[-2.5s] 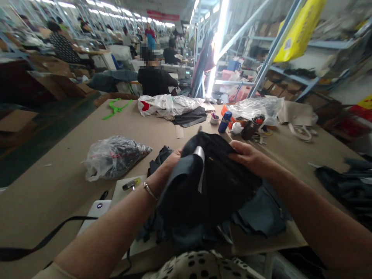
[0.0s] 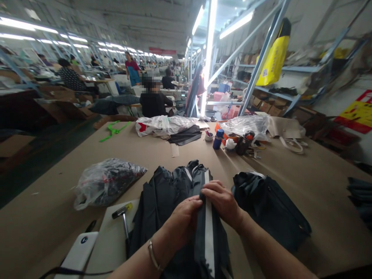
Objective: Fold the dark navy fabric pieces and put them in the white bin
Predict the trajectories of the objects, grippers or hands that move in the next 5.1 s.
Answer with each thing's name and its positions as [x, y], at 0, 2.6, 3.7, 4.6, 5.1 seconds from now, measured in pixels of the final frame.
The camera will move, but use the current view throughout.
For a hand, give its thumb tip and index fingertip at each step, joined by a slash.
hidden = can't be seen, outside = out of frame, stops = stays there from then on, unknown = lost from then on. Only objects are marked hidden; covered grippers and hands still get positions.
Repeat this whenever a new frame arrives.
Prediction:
dark navy fabric piece: [206, 229] [229, 200] [268, 205] stops
dark navy fabric piece: hidden [204, 248] [213, 226] [230, 231] [223, 216]
right hand: [208, 194]/[201, 193] [245, 182]/[240, 180] [216, 225]/[217, 232] [243, 209]/[230, 220] [224, 211]/[225, 213]

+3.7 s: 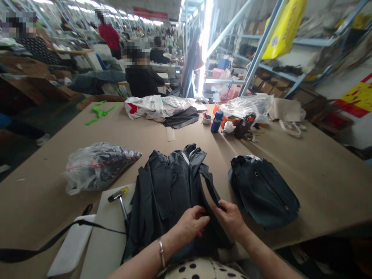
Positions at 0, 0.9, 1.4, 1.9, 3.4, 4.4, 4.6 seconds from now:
dark navy fabric piece: [210, 209] [235, 224] [226, 206] [233, 180] [312, 188] stops
dark navy fabric piece: hidden hidden hidden hidden [239, 176] [240, 230] [200, 222]
left hand: [209, 219]/[210, 216] [187, 191]/[191, 185] [186, 176]/[188, 181] unknown
right hand: [213, 207]/[214, 212] [243, 194]/[229, 204] [224, 196]/[224, 198] [243, 162]/[239, 161] [248, 170]/[262, 155] unknown

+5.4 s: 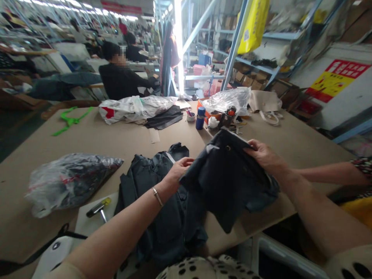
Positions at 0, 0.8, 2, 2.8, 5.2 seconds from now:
dark navy fabric piece: [230, 177] [240, 175] [240, 175] hidden hidden
dark navy fabric piece: [189, 217] [193, 213] [144, 219] [175, 187] [184, 180]
left hand: [197, 168]/[197, 165] [192, 191]/[194, 188] [173, 189]/[178, 192] [181, 189]/[183, 178] [191, 170]/[191, 171]
right hand: [241, 151]/[241, 151] [200, 185]/[191, 188] [179, 175]/[167, 177] [185, 183]/[183, 179] unknown

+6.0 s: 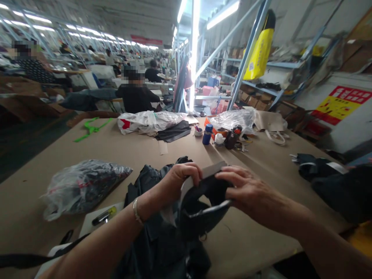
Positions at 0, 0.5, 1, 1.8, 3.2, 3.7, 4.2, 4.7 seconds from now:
dark navy fabric piece: [203, 205] [246, 204] [247, 214] [247, 214] [247, 214] [247, 214] [247, 214] hidden
dark navy fabric piece: hidden [182, 205] [183, 201] [191, 194] [214, 231] [184, 233] [205, 191] [243, 210]
left hand: [200, 184]/[197, 190] [177, 186]/[177, 184] [175, 204]/[177, 201] unknown
right hand: [226, 203]/[227, 209] [258, 177]/[259, 172] [189, 187]/[188, 188] [200, 176]/[200, 177] [221, 198]/[205, 204] [198, 208]/[199, 212] [224, 177]/[225, 178] [216, 199]/[214, 200]

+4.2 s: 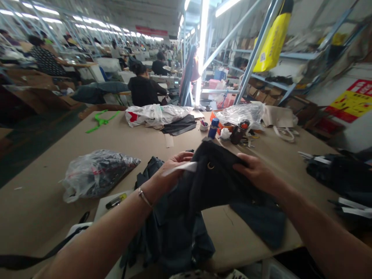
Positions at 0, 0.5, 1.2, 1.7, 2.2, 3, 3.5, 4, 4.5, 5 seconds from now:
dark navy fabric piece: [215, 178] [251, 199] [251, 199] [251, 199] [251, 199] [251, 199] [251, 199] [251, 199] [251, 199] hidden
dark navy fabric piece: hidden [177, 217] [169, 214] [158, 224] [153, 237] [163, 203] [175, 202] [180, 206] [171, 196] [255, 203]
left hand: [194, 164]/[193, 159] [190, 211]/[183, 198] [169, 199]/[168, 200] [175, 194]/[175, 196] [180, 197]/[181, 197] [178, 194]/[180, 187] [168, 216]/[176, 205] [159, 190]/[160, 192] [182, 180]/[180, 182] [172, 189]/[172, 191]
right hand: [233, 167]/[233, 169] [222, 190]/[219, 191] [180, 198]/[178, 196] [181, 197]/[171, 198] [184, 203]/[175, 201] [181, 205]/[183, 198] [202, 184]/[191, 192] unknown

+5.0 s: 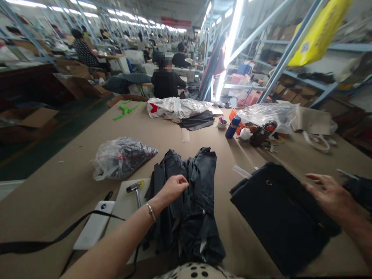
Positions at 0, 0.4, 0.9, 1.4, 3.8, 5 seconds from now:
dark navy fabric piece: [198, 205] [197, 204] [223, 172] [204, 193] [231, 230] [283, 209]
left hand: [189, 184]/[188, 186] [190, 201]/[189, 202] [204, 206]/[201, 186] [202, 193]/[205, 194] [222, 179]/[220, 172] [199, 217]/[195, 228]
right hand: [302, 182]/[304, 176] [194, 195]/[197, 188] [238, 167]/[233, 164] [234, 176]/[227, 162] [259, 189]/[254, 188] [207, 178]/[207, 180]

